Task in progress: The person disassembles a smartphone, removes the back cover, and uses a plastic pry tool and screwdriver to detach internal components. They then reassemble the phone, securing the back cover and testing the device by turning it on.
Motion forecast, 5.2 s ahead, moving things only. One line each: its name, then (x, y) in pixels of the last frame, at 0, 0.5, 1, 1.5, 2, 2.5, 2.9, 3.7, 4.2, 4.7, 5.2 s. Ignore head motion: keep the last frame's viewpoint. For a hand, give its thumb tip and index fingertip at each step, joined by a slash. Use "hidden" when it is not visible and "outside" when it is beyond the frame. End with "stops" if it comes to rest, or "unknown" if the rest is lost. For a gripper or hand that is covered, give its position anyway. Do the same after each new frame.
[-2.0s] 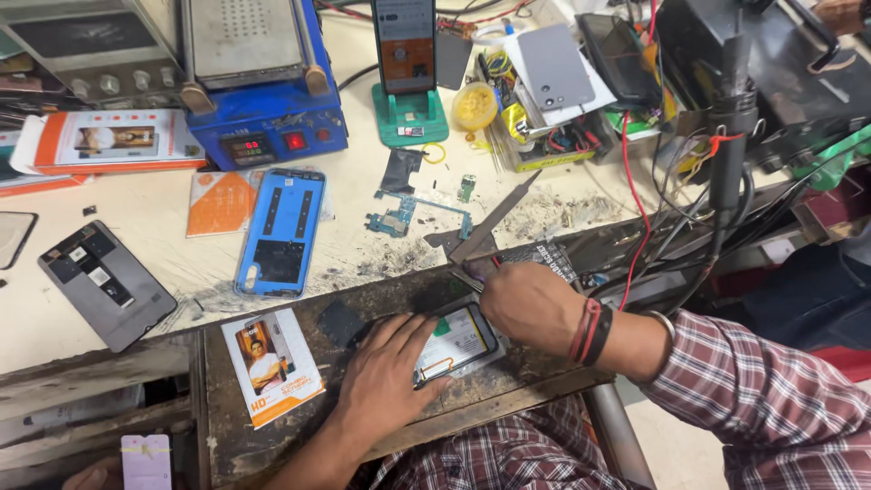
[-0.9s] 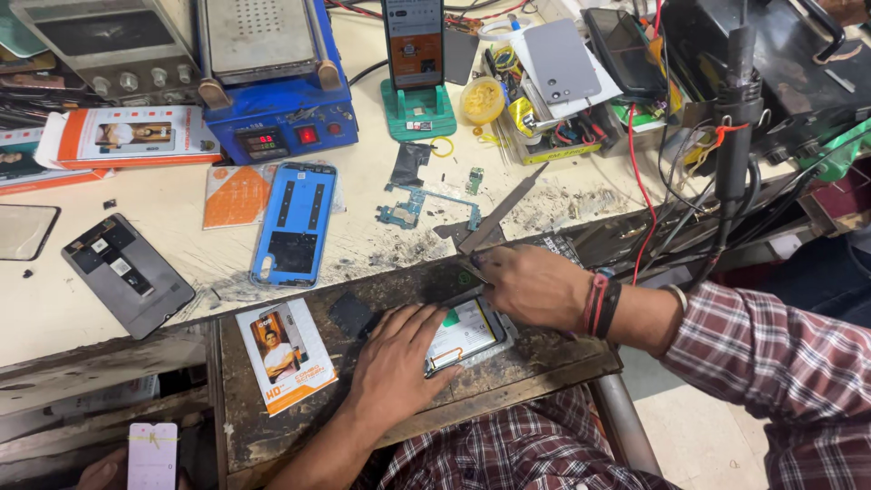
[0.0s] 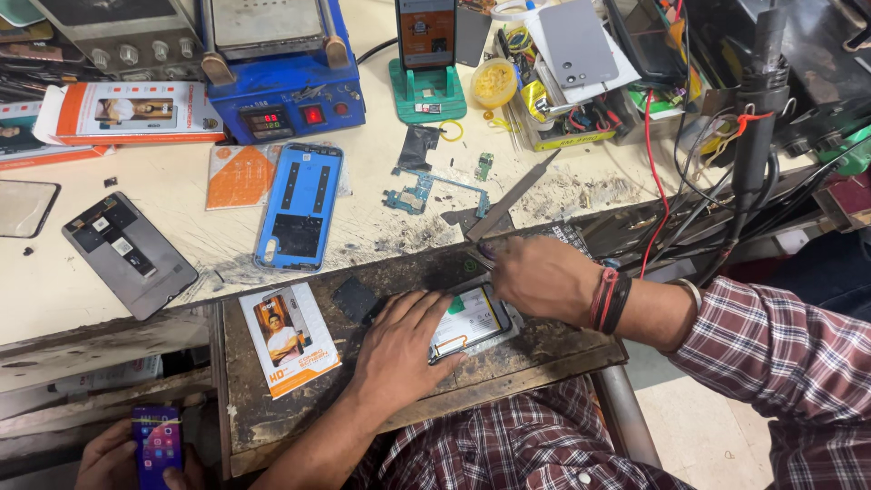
opened smartphone with exposed white battery: (456, 325) (458, 323) (459, 322) (460, 323) (459, 327) (474, 319) (482, 319) (454, 322) (454, 322) (472, 320) (469, 323)
blue precision screwdriver: hidden hidden hidden hidden hidden (511, 284) (531, 287) (557, 292) (554, 294) (544, 303) (523, 291)
left hand: (458, 359)/(442, 296) (458, 359)/(442, 295) (459, 358)/(444, 295) (463, 359)/(445, 297) (463, 362)/(450, 300) (481, 331)/(471, 292) (481, 301)/(482, 294) (406, 182)/(415, 163) (421, 200)/(418, 187) (480, 343)/(475, 309) (476, 361)/(467, 301)
right hand: (516, 287)/(520, 283) (519, 288)/(527, 283) (512, 291)/(511, 282) (520, 291)/(506, 282) (526, 290)/(520, 284) (539, 284)/(518, 276) (539, 296)/(528, 280) (554, 303)/(551, 283) (550, 305)/(548, 285) (562, 308)/(544, 295) (536, 297)/(524, 284)

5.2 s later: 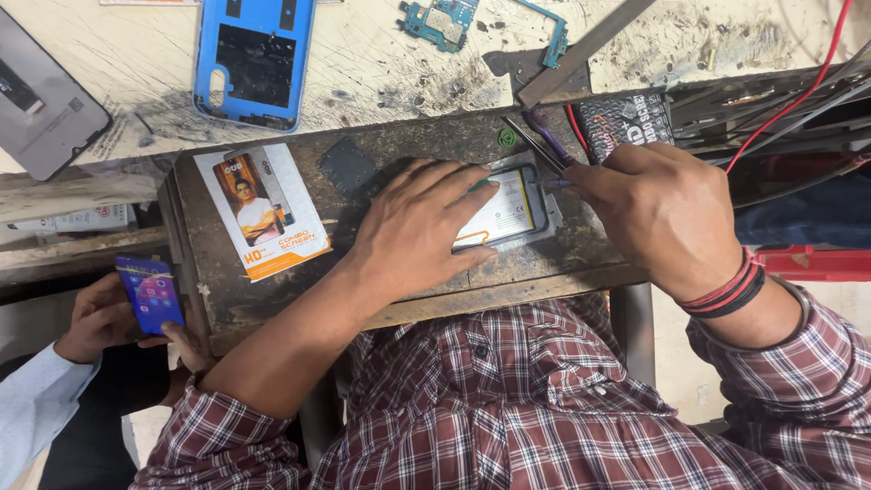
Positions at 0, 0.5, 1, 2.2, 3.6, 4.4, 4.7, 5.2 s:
opened smartphone with exposed white battery: (487, 212) (484, 210) (481, 213) (475, 216) (477, 215) (481, 215) (498, 211) (516, 218)
left hand: (489, 259)/(489, 185) (484, 257)/(486, 185) (485, 257)/(485, 186) (483, 254)/(484, 186) (483, 257)/(484, 187) (487, 254)/(484, 190) (504, 226)/(498, 178) (525, 193)/(518, 194)
right hand: (583, 194)/(572, 174) (569, 196)/(554, 184) (572, 191)/(569, 185) (565, 191)/(556, 182) (566, 193)/(558, 185) (572, 190)/(563, 178) (578, 189)/(571, 182) (604, 193)/(583, 177)

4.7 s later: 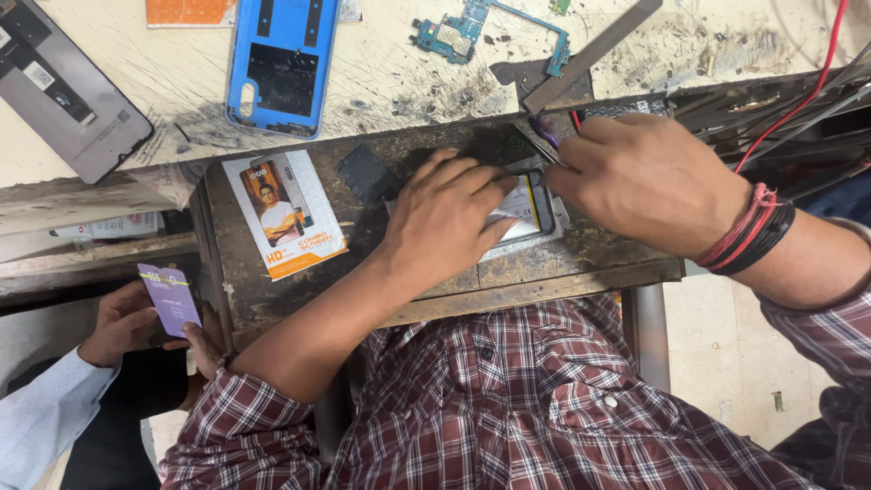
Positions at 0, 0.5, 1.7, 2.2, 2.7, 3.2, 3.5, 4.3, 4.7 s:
opened smartphone with exposed white battery: (508, 211) (525, 218) (497, 211) (489, 213) stops
blue precision screwdriver: hidden (577, 186) (607, 209) (580, 192) hidden hidden hidden hidden hidden
left hand: (513, 226)/(507, 179) (533, 193)/(527, 194) (508, 217)/(511, 176) (480, 261)/(483, 184) (482, 260)/(483, 185) (483, 263)/(482, 189) (485, 261)/(485, 182) (484, 263)/(483, 169) (483, 262)/(484, 172)
right hand: (584, 187)/(578, 181) (609, 191)/(589, 175) (631, 220)/(612, 195) (609, 201)/(589, 186) (594, 202)/(572, 194) (582, 197)/(580, 194) (593, 190)/(590, 184) (585, 203)/(572, 193) (583, 203)/(582, 194)

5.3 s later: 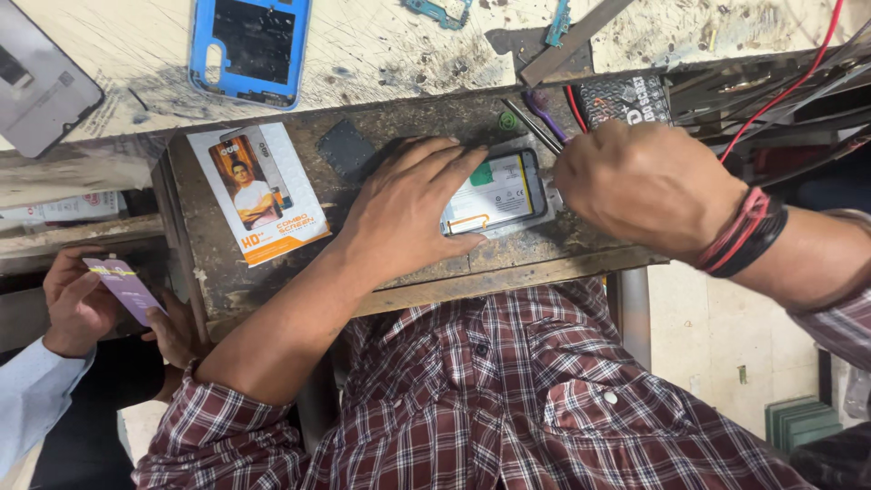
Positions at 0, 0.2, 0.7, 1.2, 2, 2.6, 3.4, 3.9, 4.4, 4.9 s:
opened smartphone with exposed white battery: (478, 195) (478, 196) (477, 196) (478, 196) (476, 197) (477, 198) (477, 198) (482, 194) (508, 191) (486, 191)
blue precision screwdriver: hidden hidden hidden hidden hidden hidden hidden hidden (593, 164) (615, 167)
left hand: (477, 242)/(478, 147) (476, 242)/(475, 149) (477, 241)/(476, 150) (476, 239)/(476, 150) (474, 239)/(472, 152) (473, 240)/(475, 151) (473, 241)/(477, 156) (486, 235)/(490, 162) (526, 199)/(522, 163) (489, 96)/(494, 75)
right hand: (582, 174)/(588, 164) (585, 176)/(589, 173) (587, 160)/(606, 160) (588, 170)/(600, 167) (571, 181)/(572, 175) (579, 171)/(593, 164) (590, 178)/(593, 168) (597, 171)/(575, 154) (613, 175)/(590, 155) (608, 180)/(615, 154)

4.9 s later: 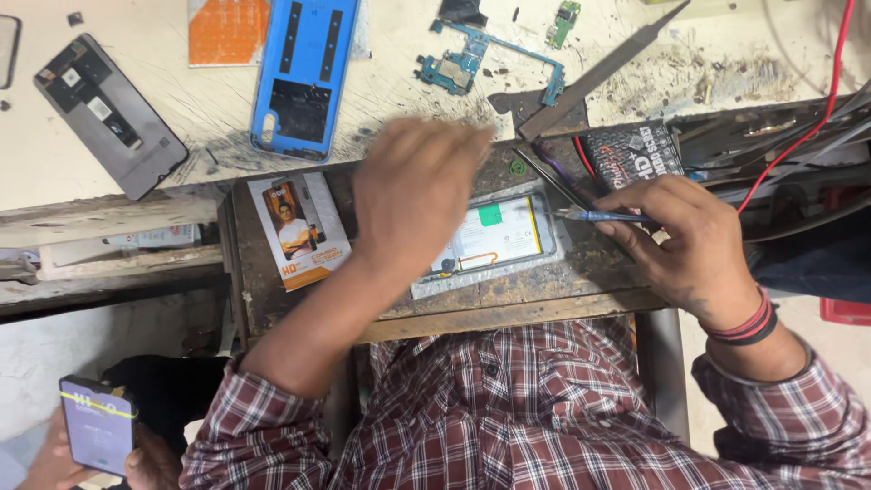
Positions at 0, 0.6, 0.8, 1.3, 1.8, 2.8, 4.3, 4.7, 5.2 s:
opened smartphone with exposed white battery: (486, 240) (486, 240) (486, 240) (494, 234) (504, 228) (480, 236) hidden hidden hidden
blue precision screwdriver: (607, 216) (613, 221) (614, 225) (606, 217) (589, 213) (569, 212) (527, 224) stops
smartphone with yellow rubber band: (98, 426) (98, 426) (98, 426) (98, 426) (98, 426) (167, 273) (105, 327) (159, 304) (317, 232)
left hand: (480, 155)/(484, 138) (439, 42)/(459, 5) (446, 82)/(455, 36) (492, 279)/(496, 207) (500, 272)/(497, 191) (216, 288)/(150, 269) (334, 350)/(289, 262) (365, 342)/(323, 244) (461, 282)/(414, 198)
right hand: (602, 228)/(606, 205) (608, 229)/(614, 210) (608, 230)/(614, 211) (617, 230)/(613, 228) (602, 236)/(596, 232) (577, 238)/(570, 223) outside outside (480, 311)/(469, 246)

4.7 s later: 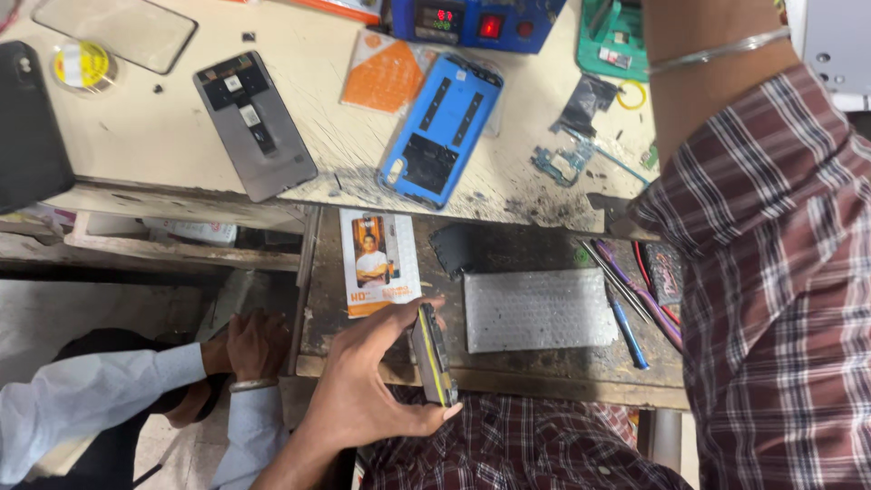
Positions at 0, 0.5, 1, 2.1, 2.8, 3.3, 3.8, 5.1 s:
smartphone with yellow rubber band: (433, 357) (512, 312) (550, 374) (552, 382) (558, 384) (558, 385) (561, 384) (569, 398)
left hand: (450, 401)/(433, 302) (548, 364)/(511, 278) (535, 350)/(564, 327) (557, 364)/(568, 321) (565, 365)/(577, 324) (564, 365)/(575, 327) (567, 364)/(576, 326) (554, 378)/(589, 371)
right hand: (564, 76)/(576, 40) (553, 393)/(557, 333) (575, 351)/(585, 326) (588, 353)/(599, 343) (585, 355)/(600, 343) (591, 362)/(602, 347) (594, 365)/(605, 352) (616, 329)/(607, 339)

